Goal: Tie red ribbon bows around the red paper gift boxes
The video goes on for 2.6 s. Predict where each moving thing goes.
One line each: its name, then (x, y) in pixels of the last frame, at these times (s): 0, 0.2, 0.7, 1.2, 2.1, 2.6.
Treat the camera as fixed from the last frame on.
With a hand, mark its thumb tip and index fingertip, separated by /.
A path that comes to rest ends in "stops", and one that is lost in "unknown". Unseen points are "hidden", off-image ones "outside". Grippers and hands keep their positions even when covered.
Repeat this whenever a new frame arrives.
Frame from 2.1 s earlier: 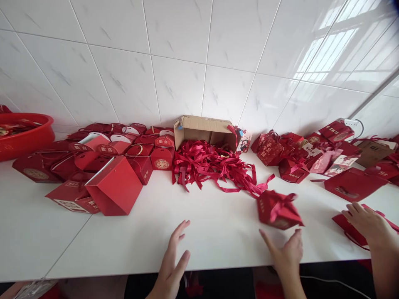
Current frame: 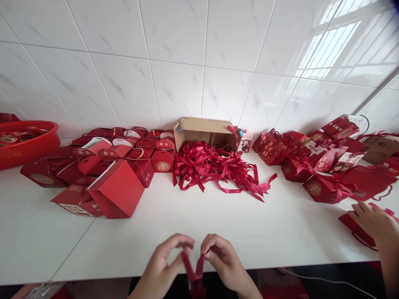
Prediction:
plain red paper gift box: (117, 189) (117, 189) (117, 189) (117, 189) (195, 225) (194, 229)
dark red ribbon strip: (195, 275) (193, 281) (192, 286) (191, 293) (207, 279) (191, 269)
left hand: (187, 246)/(190, 247) (195, 259)/(195, 264) (187, 268)/(188, 275) (133, 225)/(121, 222) (185, 223)/(186, 216) (184, 221)/(185, 215)
right hand: (205, 252)/(203, 257) (199, 263)/(195, 267) (191, 272)/(190, 274) (191, 281)/(190, 285) (210, 231)/(205, 236) (205, 222)/(200, 225)

